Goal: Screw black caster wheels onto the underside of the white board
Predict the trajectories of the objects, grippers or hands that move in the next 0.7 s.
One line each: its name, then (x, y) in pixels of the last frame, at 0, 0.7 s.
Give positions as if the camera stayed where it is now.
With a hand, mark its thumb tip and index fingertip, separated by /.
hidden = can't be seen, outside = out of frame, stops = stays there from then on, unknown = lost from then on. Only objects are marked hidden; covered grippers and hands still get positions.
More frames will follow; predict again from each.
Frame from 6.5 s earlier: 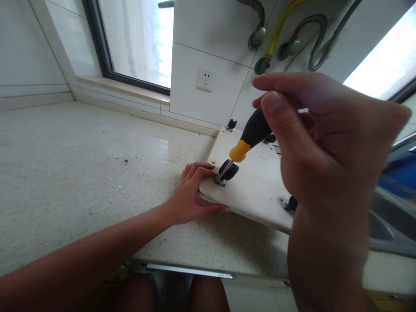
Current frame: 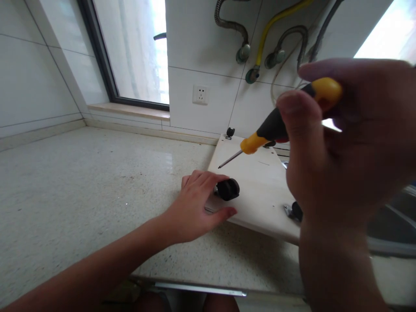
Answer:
yellow and black screwdriver: (266, 133) (258, 139)
left hand: (233, 208)/(228, 184) (224, 206)/(231, 180)
right hand: (277, 102)/(288, 78) (262, 107)/(276, 90)

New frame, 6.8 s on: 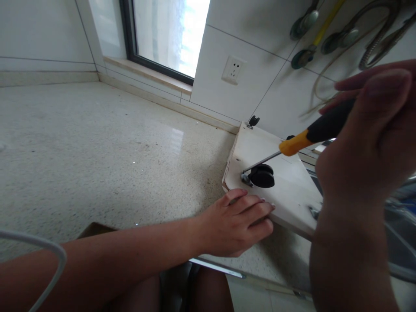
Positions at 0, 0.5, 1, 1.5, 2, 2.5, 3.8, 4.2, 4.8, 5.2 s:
yellow and black screwdriver: (306, 139) (298, 132) (291, 126) (284, 120) (286, 130) (300, 137) (294, 134) (299, 137) (296, 137) (295, 138)
white board with casters: (274, 173) (273, 173) (273, 174) (276, 175) (282, 176) stops
left hand: (255, 230)/(265, 224) (254, 231)/(265, 224) (256, 230)/(266, 223) (253, 231)/(265, 221) (245, 225)/(260, 223) stops

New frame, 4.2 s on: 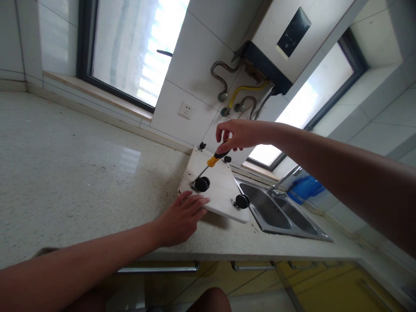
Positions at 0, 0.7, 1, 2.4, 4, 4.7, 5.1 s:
yellow and black screwdriver: (214, 159) (214, 159) (214, 159) (212, 158) (213, 158) (218, 163) (217, 169)

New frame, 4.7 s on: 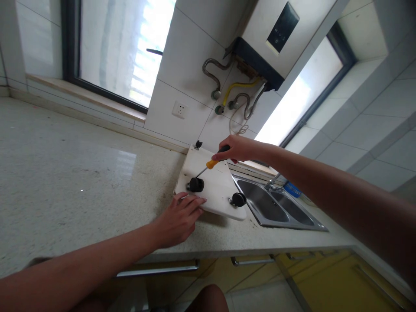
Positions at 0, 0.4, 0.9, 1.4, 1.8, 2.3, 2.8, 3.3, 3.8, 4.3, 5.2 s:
yellow and black screwdriver: (213, 162) (212, 168) (210, 169) (237, 161) (244, 199) (236, 200) (240, 206) (243, 200) (243, 198) (245, 200) (250, 204)
white board with casters: (210, 179) (209, 181) (208, 182) (209, 179) (214, 177) (219, 178) (228, 179) (232, 182) (242, 178) (245, 176) (223, 189)
black caster wheel: (196, 185) (194, 189) (191, 189) (192, 183) (192, 183) (192, 180) (207, 173) (213, 170) (226, 155) (227, 153) (198, 188)
left hand: (194, 220)/(201, 213) (194, 222)/(197, 218) (191, 222)/(194, 219) (192, 219)/(197, 215) (195, 215)/(201, 213) (202, 200)/(211, 192) (220, 195)/(226, 185) (229, 195)/(230, 188) (247, 183)/(240, 176) (248, 182)/(242, 173) (223, 218)/(230, 206)
right hand: (210, 160)/(223, 160) (209, 165)/(222, 163) (208, 168)/(220, 165) (239, 163)/(246, 163) (244, 202)/(245, 205) (233, 206)/(234, 207) (235, 205)/(235, 205) stops

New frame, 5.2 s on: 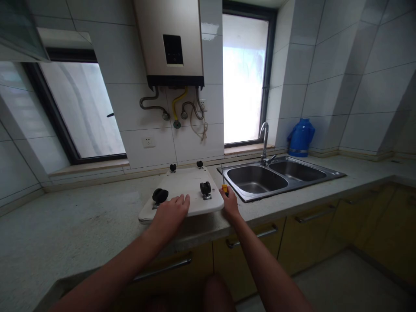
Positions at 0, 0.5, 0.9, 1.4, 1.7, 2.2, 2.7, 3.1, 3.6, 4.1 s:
yellow and black screwdriver: (224, 187) (231, 200) (227, 217) (230, 210) (239, 221) (240, 199) (241, 203) (235, 178) (237, 158) (227, 166)
white board with casters: (184, 187) (183, 195) (184, 195) (181, 193) (180, 202) (172, 197) (174, 201) (163, 186) (165, 170) (166, 160)
black caster wheel: (160, 196) (159, 209) (162, 208) (160, 196) (154, 204) (139, 180) (141, 184) (127, 160) hidden hidden
left hand: (175, 210)/(189, 198) (165, 236)/(177, 225) (149, 235)/(151, 218) (148, 218)/(146, 204) (140, 228)/(138, 214) (127, 230)/(126, 202) (130, 232)/(124, 197) (109, 211)/(105, 177) (110, 179)/(106, 144) (120, 164)/(116, 140)
right hand: (218, 188)/(220, 188) (220, 198)/(220, 198) (210, 217)/(217, 204) (212, 206)/(222, 195) (219, 214)/(228, 201) (224, 196)/(233, 191) (225, 198)/(233, 185) (221, 177)/(231, 174) (212, 166)/(221, 142) (211, 165)/(212, 164)

